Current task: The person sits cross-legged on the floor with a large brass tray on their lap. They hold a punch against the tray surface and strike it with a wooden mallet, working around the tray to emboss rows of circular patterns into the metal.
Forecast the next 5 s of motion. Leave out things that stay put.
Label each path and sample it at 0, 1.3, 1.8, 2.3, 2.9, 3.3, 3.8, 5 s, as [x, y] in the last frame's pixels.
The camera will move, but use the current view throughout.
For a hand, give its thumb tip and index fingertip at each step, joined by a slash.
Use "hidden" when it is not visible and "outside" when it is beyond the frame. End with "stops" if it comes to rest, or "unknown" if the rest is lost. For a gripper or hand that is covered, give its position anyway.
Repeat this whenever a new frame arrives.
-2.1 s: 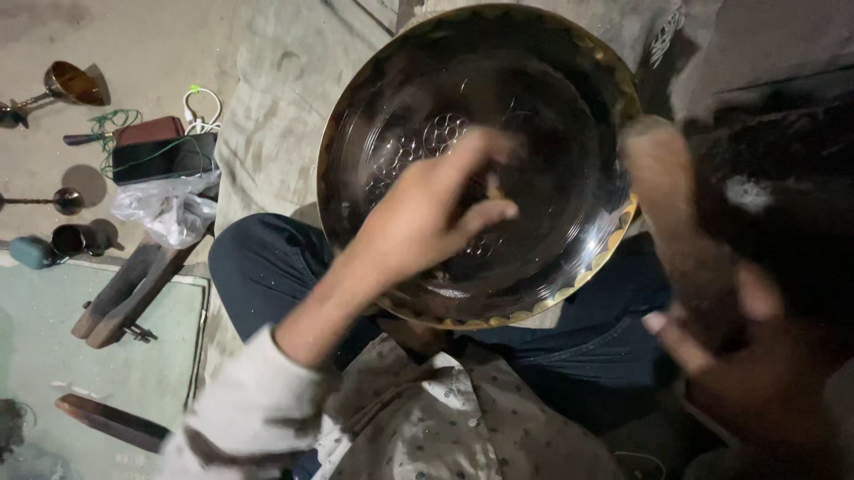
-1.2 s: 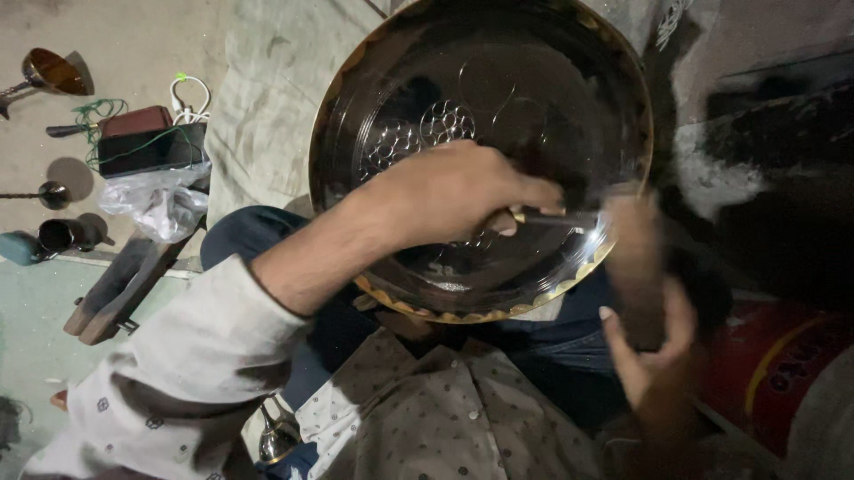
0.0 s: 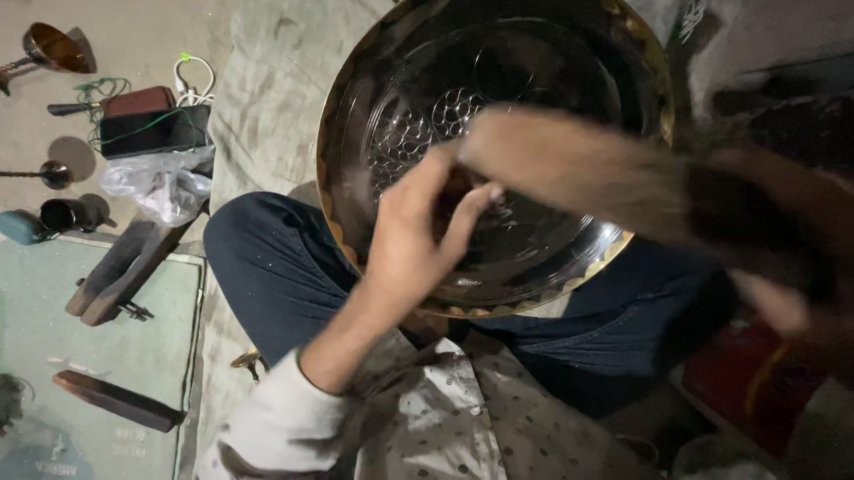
wooden mallet stick: [638, 189] [683, 309] [742, 263] [648, 177] [634, 179] [661, 214] [671, 226] [691, 171]
metal punch: [467, 173] [561, 243] [555, 211] [497, 187] [459, 186] [531, 187] [533, 195] [518, 186]
left hand: [498, 192]/[480, 159] [523, 232]/[576, 226] [524, 220]/[561, 192] [503, 213]/[499, 171] [485, 205]/[457, 185] [522, 220]/[538, 166] [526, 223]/[549, 176] [508, 219]/[516, 171]
right hand: [701, 257]/[737, 199] [599, 345]/[643, 326] [646, 315]/[687, 279] [706, 259]/[715, 187] [714, 235]/[727, 165] [699, 292]/[720, 229] [674, 295]/[693, 252] [709, 272]/[735, 203]

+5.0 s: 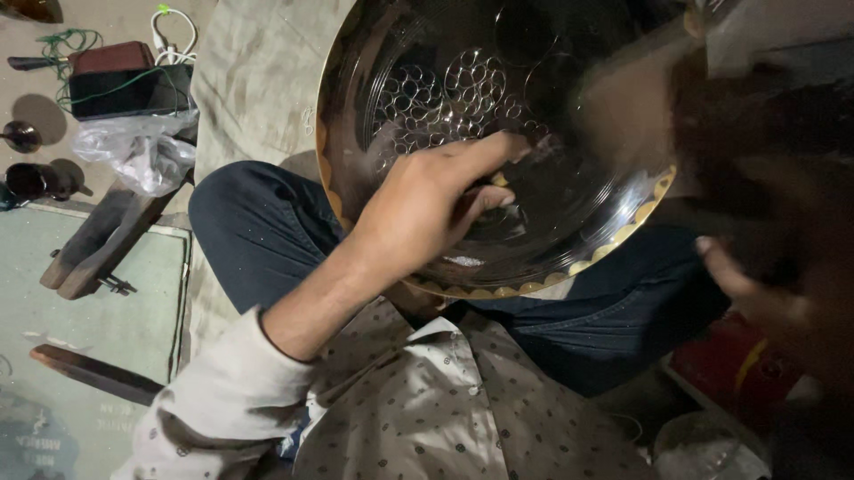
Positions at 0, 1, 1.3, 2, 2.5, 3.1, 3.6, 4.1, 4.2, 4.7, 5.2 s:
wooden mallet stick: [694, 153] [764, 191] [685, 216] [685, 140] [689, 119] [671, 210] [657, 185] [793, 91] [684, 105] [674, 165] [658, 251]
metal punch: [520, 163] [536, 167] [557, 180] [512, 157] [510, 157] [490, 124] [530, 142] [544, 137] [530, 134] [551, 160] [567, 205]
left hand: [509, 197]/[519, 147] [521, 203]/[547, 144] [530, 204]/[568, 161] [514, 193]/[516, 131] [510, 193]/[509, 136] [516, 164]/[495, 77] [523, 179]/[535, 111] [530, 176]/[544, 108] [526, 174]/[533, 108] [532, 189]/[570, 139] [537, 200]/[591, 178]
right hand: [704, 256]/[736, 187] [700, 257]/[728, 218] [678, 289]/[713, 236] [712, 254]/[727, 224] [714, 221]/[727, 167] [653, 292]/[695, 222] [671, 263]/[707, 206] [718, 204]/[738, 193] [722, 197]/[741, 164] [710, 246]/[733, 189] [637, 306]/[694, 262]

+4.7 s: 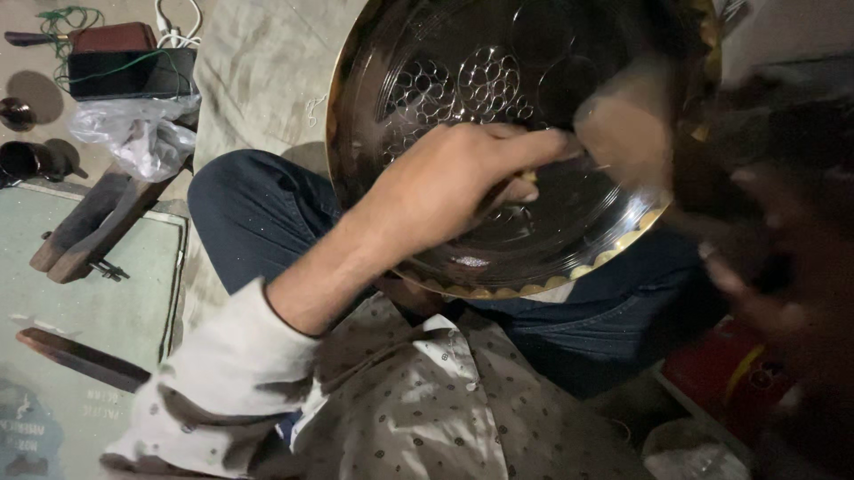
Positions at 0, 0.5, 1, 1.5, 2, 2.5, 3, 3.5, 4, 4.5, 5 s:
wooden mallet stick: [674, 173] [654, 258] [770, 241] [686, 106] [650, 63] [684, 160] [663, 250] [696, 272] [810, 143] [687, 76] [638, 125]
metal punch: [555, 163] [569, 208] [565, 155] [532, 140] [483, 156] [541, 162] [564, 207] [549, 151] [538, 141] [508, 143] [464, 170]
left hand: [535, 192]/[575, 142] [539, 202]/[593, 183] [543, 187]/[581, 133] [526, 174]/[533, 119] [500, 176]/[481, 136] [528, 191]/[552, 137] [531, 206]/[576, 183] [531, 188]/[558, 132] [521, 179]/[536, 115] [509, 173]/[507, 113] [487, 176]/[457, 145]
right hand: [705, 255]/[730, 200] [631, 311]/[689, 270] [661, 270]/[696, 257] [717, 198]/[731, 162] [718, 185]/[739, 140] [715, 241]/[741, 183] [653, 301]/[688, 251] [624, 310]/[666, 284] [694, 226]/[733, 171] [729, 151]/[728, 141] [715, 171]/[735, 133]

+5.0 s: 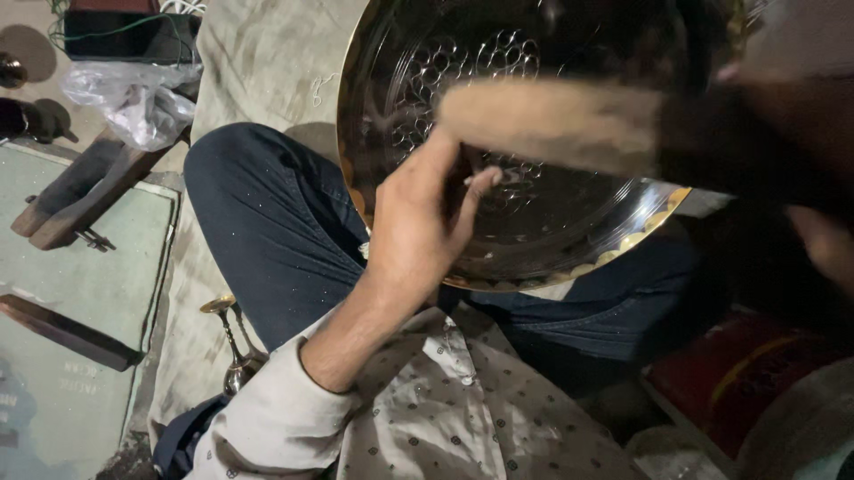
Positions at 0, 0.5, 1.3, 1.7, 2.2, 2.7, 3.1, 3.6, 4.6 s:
wooden mallet stick: [640, 133] [725, 156] [650, 345] [656, 345] [623, 236] [638, 148] [655, 209] [604, 310] [621, 309]
metal punch: [467, 163] [470, 145] [554, 252] [552, 243] [483, 156] [474, 162] [533, 181] [552, 240] [555, 241]
large dark brass tray: [540, 91] [534, 103] [518, 98] stops
left hand: [490, 171]/[462, 137] [491, 192]/[475, 113] [523, 234]/[561, 243] [519, 225]/[555, 236] [498, 183]/[479, 127] [493, 181]/[479, 123] [513, 194]/[553, 158] [523, 217]/[575, 231] [516, 220]/[565, 228]
right hand: [713, 185]/[734, 148] [643, 223]/[736, 198] [535, 357]/[557, 361] [552, 347]/[577, 341] [600, 307]/[642, 253] [696, 209]/[700, 144] [673, 279]/[702, 206] [570, 351]/[610, 336] [563, 343]/[624, 339]

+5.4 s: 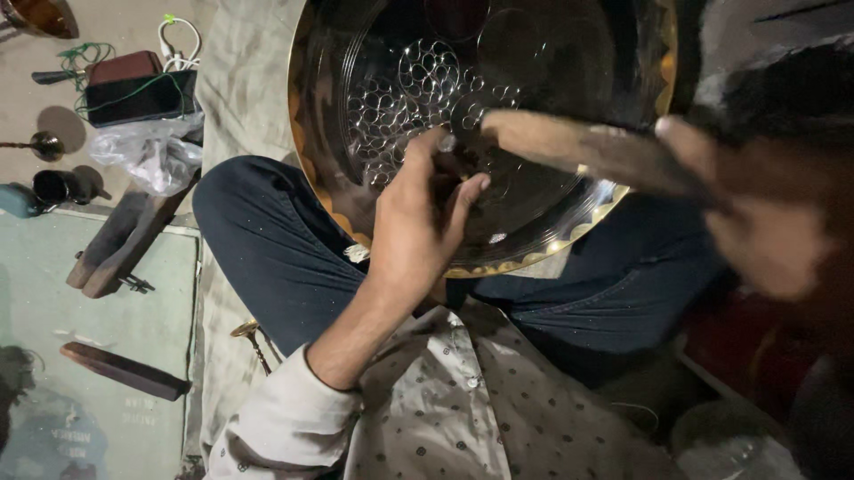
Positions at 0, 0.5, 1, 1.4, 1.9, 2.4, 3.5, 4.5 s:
wooden mallet stick: [607, 153] [631, 89] [702, 156] [678, 266] [630, 281] [654, 262] [624, 137] [813, 190]
metal punch: [454, 160] [460, 161] [528, 169] [555, 225] [569, 212] [561, 204] [461, 166] [531, 172]
left hand: [480, 181]/[444, 133] [484, 183]/[454, 139] [515, 196]/[541, 143] [516, 216]/[567, 211] [534, 227]/[597, 202] [533, 210]/[585, 188] [487, 189]/[452, 144] [521, 199]/[537, 142]
right hand: [685, 222]/[688, 154] [688, 164]/[696, 108] [697, 255]/[723, 208] [620, 317]/[667, 277] [589, 336]/[639, 309] [622, 314]/[648, 312] [700, 196]/[695, 129] [711, 272]/[719, 235]

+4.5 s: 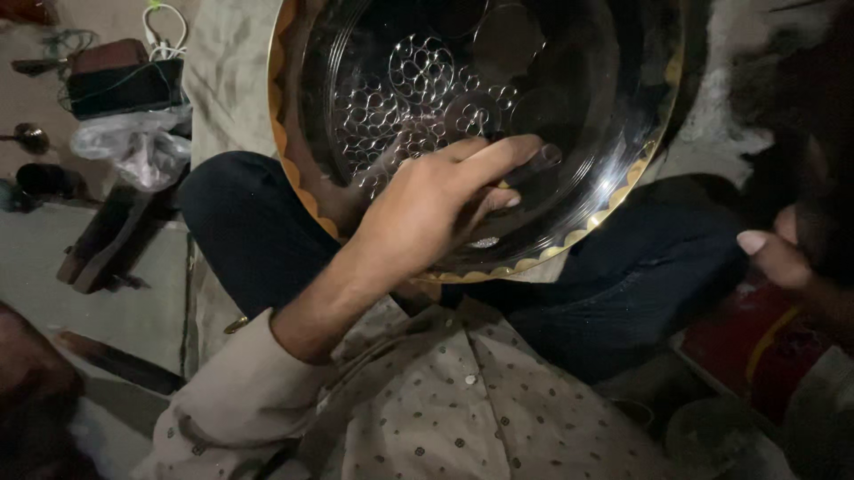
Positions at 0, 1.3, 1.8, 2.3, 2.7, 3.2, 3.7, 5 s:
wooden mallet stick: [817, 187] [687, 205] [614, 213] [712, 248] [664, 241] [699, 119] [612, 132] [678, 179]
metal punch: [528, 168] [507, 157] [522, 148] [572, 209] [567, 194] [530, 157] [453, 169] [515, 172]
left hand: [519, 196]/[535, 137] [501, 196]/[534, 133] [511, 198]/[534, 131] [535, 226]/[590, 192] [540, 199]/[581, 170] [513, 190]/[524, 141] [482, 188]/[440, 146] [512, 200]/[522, 142]
right hand: [710, 269]/[719, 231] [591, 280]/[646, 237] [539, 289]/[582, 246] [614, 308]/[653, 289] [645, 295]/[696, 255] [696, 245]/[722, 206] [681, 201]/[695, 155] [708, 255]/[716, 208]

